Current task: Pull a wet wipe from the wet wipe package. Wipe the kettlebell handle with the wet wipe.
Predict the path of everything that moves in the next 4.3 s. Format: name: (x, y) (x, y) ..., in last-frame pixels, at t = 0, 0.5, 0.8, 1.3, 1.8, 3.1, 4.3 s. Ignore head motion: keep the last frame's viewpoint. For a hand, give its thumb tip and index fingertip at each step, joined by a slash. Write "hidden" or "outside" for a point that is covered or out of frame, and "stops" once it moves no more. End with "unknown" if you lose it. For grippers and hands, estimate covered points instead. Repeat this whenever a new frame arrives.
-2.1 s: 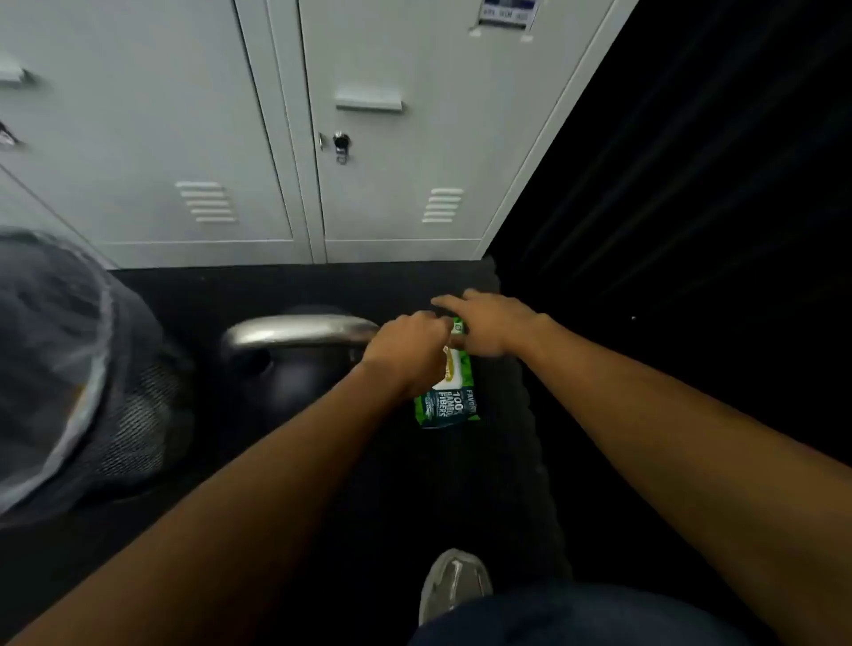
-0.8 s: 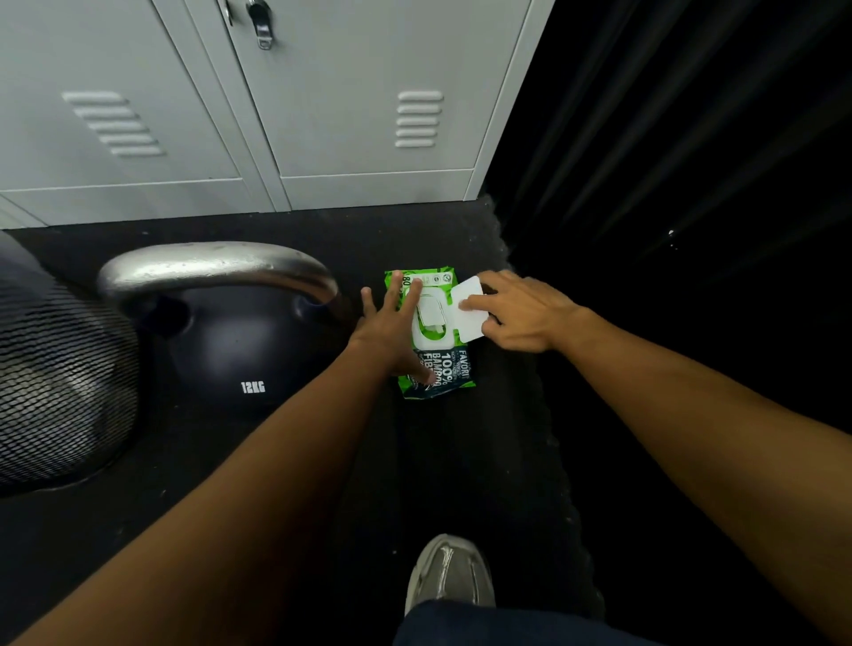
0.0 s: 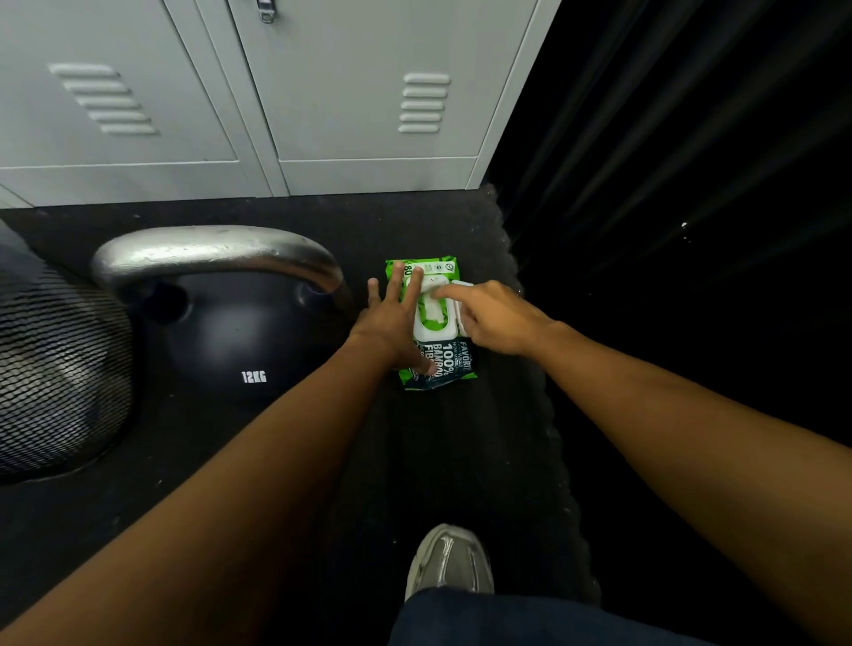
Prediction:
green wet wipe package: (433, 324) (431, 324) (431, 324) (431, 324) (431, 324) (427, 326) (406, 337)
white wet wipe: hidden hidden (448, 309) (462, 312) (511, 324) (460, 318) hidden
left hand: (432, 372)/(416, 267) (432, 372)/(434, 271) (431, 371)/(440, 282) (431, 372)/(438, 285) (432, 372)/(437, 289) (452, 354)/(447, 281) unknown
right hand: (467, 316)/(431, 294) (443, 316)/(441, 305) (450, 303)/(460, 309) (482, 302)/(491, 307) (528, 236)/(532, 245) (453, 266)/(459, 272) unknown

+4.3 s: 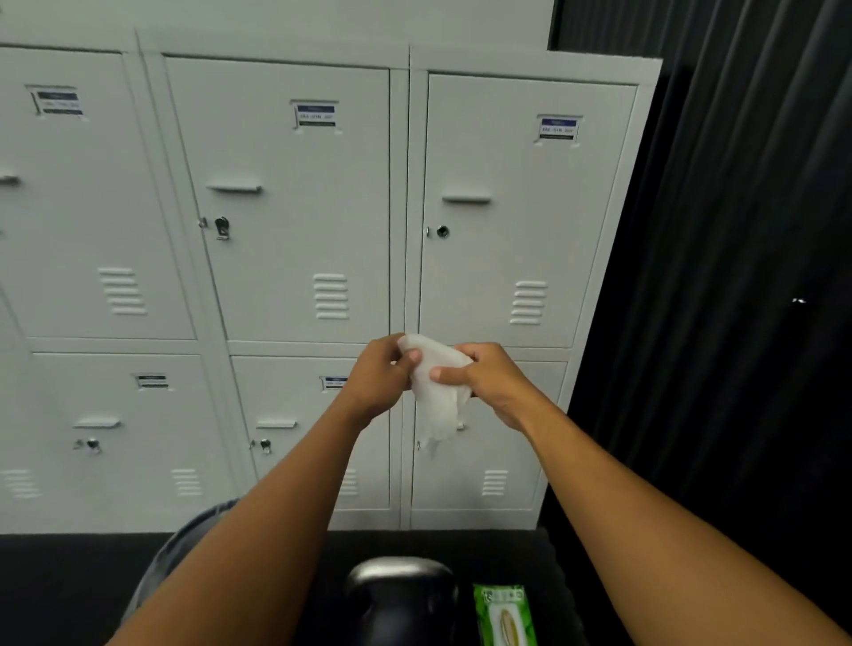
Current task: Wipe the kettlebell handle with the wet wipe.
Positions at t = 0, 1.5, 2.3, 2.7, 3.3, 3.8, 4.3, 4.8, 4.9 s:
white wet wipe: (438, 386) (450, 444) (453, 576) (440, 582) (448, 600) (427, 590) (420, 571) (444, 597) (439, 591)
left hand: (412, 352)/(421, 356) (414, 440)/(414, 445) outside/(420, 611) outside/(416, 614) outside/(417, 614) outside/(417, 614) outside/(417, 616) outside/(419, 614) outside/(419, 612)
right hand: (431, 375)/(436, 366) (473, 409)/(465, 409) (455, 556)/(448, 552) (445, 556)/(433, 563) (450, 562)/(436, 577) (439, 577)/(430, 555) (430, 561)/(421, 552) (445, 558)/(439, 576) (437, 553)/(429, 567)

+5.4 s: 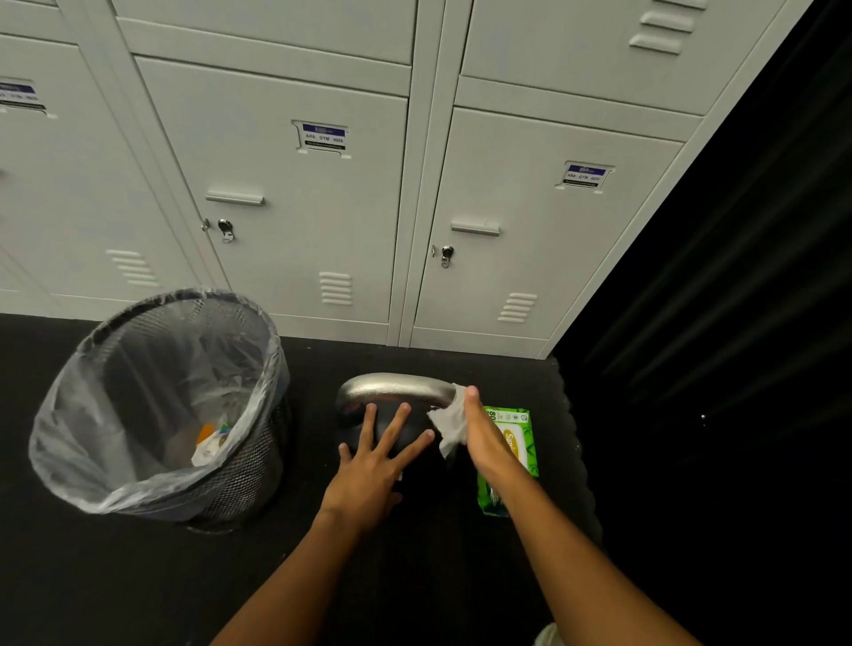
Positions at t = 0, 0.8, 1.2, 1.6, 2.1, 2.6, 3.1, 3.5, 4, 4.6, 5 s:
white wet wipe: (450, 421) (445, 420) (432, 408) (425, 392) (438, 408) (436, 412) (435, 405) (440, 412) (450, 417) (438, 399) (430, 407)
right hand: (468, 387)/(458, 398) (456, 374)/(442, 394) (448, 408)/(456, 376) (442, 368)/(428, 377) (456, 378)/(438, 381) (460, 405)/(466, 382) (449, 401)/(468, 372) (437, 415)/(454, 398) (449, 420)/(451, 393) (464, 377)/(440, 380) (445, 371)/(436, 384)

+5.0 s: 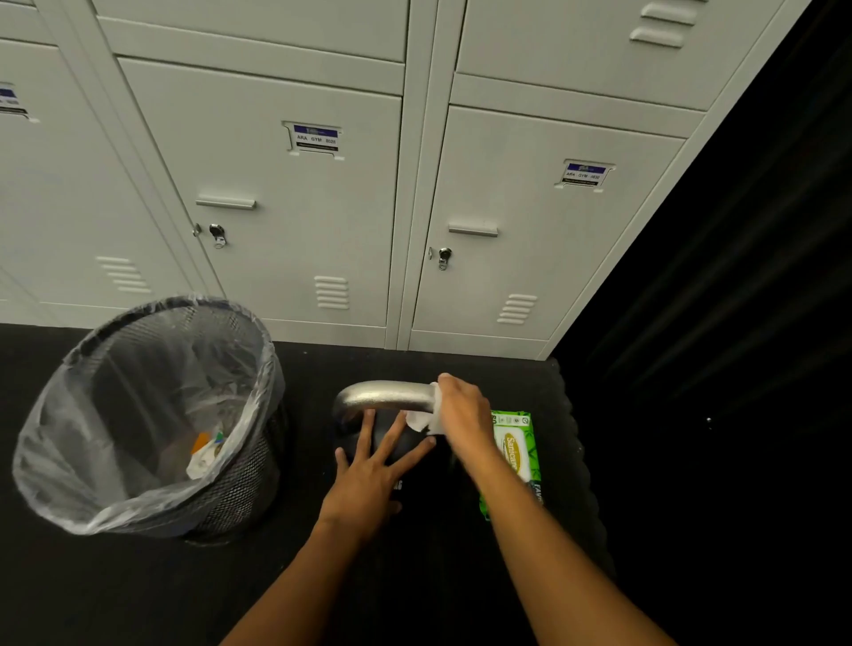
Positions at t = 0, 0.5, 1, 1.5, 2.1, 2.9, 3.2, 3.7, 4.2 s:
white wet wipe: (430, 413) (450, 418) (440, 415) (416, 402) (416, 400) (429, 402) (443, 411) (451, 429) (427, 403)
left hand: (396, 503)/(430, 433) (397, 504)/(430, 432) (396, 502)/(432, 433) (397, 501)/(426, 435) (412, 500)/(429, 440) (418, 494)/(423, 437) (420, 485)/(431, 433) (424, 484)/(433, 434) (417, 492)/(427, 438)
right hand: (445, 376)/(436, 389) (456, 385)/(444, 409) (463, 396)/(446, 394) (435, 393)/(426, 374) (432, 378)/(419, 372) (450, 398)/(443, 377) (449, 379)/(441, 402) (471, 398)/(457, 395) (439, 408)/(439, 374)

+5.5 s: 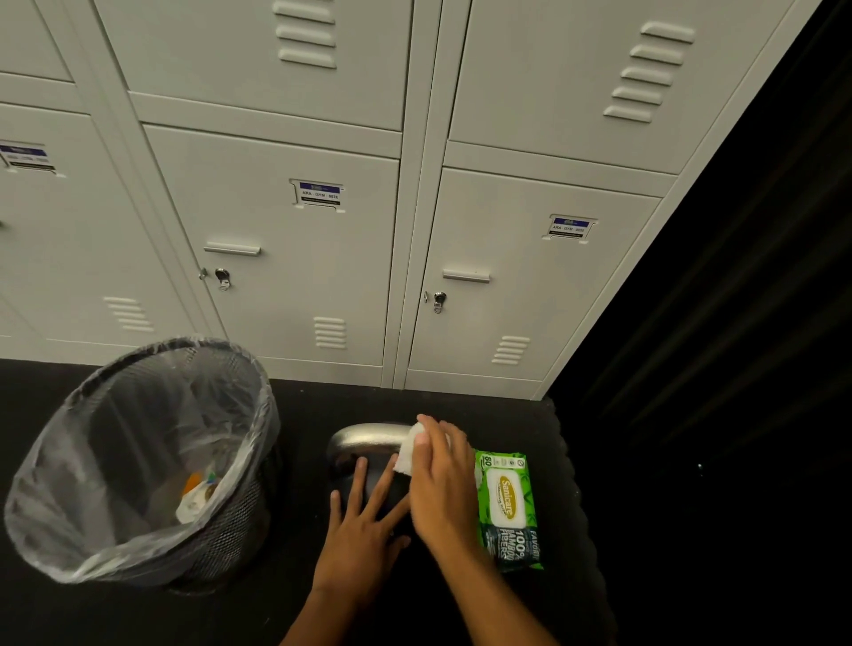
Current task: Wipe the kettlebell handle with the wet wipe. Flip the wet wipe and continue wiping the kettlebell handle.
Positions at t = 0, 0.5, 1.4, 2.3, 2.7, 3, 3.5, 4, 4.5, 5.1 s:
white wet wipe: (409, 450) (425, 448) (406, 444) (412, 447) (431, 439) (417, 445) (449, 483) (444, 441) (448, 262) (405, 316)
left hand: (409, 549)/(411, 477) (409, 536)/(423, 480) (407, 539)/(420, 478) (411, 535)/(420, 485) (407, 536)/(421, 480) (407, 536)/(419, 480) (403, 542)/(425, 477) (441, 469)/(425, 413) (418, 298)/(429, 282) (403, 277)/(343, 218)
right hand: (425, 433)/(419, 415) (440, 415)/(424, 434) (422, 429)/(411, 423) (419, 467)/(423, 423) (445, 419)/(430, 429) (425, 467)/(427, 422) (459, 502)/(458, 463) (453, 429)/(440, 403) (508, 229)/(499, 222) (470, 322)/(463, 304)

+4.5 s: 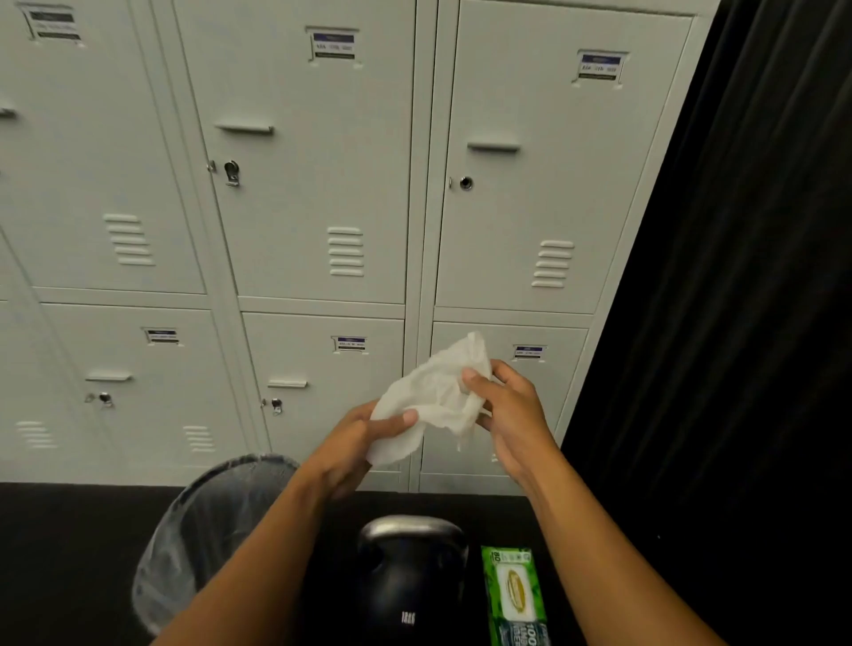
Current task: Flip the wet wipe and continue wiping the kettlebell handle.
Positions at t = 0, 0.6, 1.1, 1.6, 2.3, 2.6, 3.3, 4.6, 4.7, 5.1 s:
white wet wipe: (433, 396) (411, 429) (411, 453) (391, 483) (427, 514) (412, 506) (440, 514) (372, 525) (419, 527) (417, 530)
left hand: (416, 419)/(423, 407) (408, 408)/(373, 373) (399, 431)/(400, 433) (381, 504)/(379, 489) (420, 514)/(428, 498) (408, 541)/(416, 505) (425, 554)/(435, 517) (431, 535)/(443, 511) (426, 530)/(438, 511) (413, 524)/(396, 511)
right hand: (465, 375)/(461, 370) (451, 430)/(447, 418) (429, 489)/(424, 477) (430, 631)/(410, 587) (408, 640)/(390, 577) (410, 637)/(389, 578) (410, 640)/(392, 586) outside/(390, 591) outside/(389, 582) outside/(389, 579)

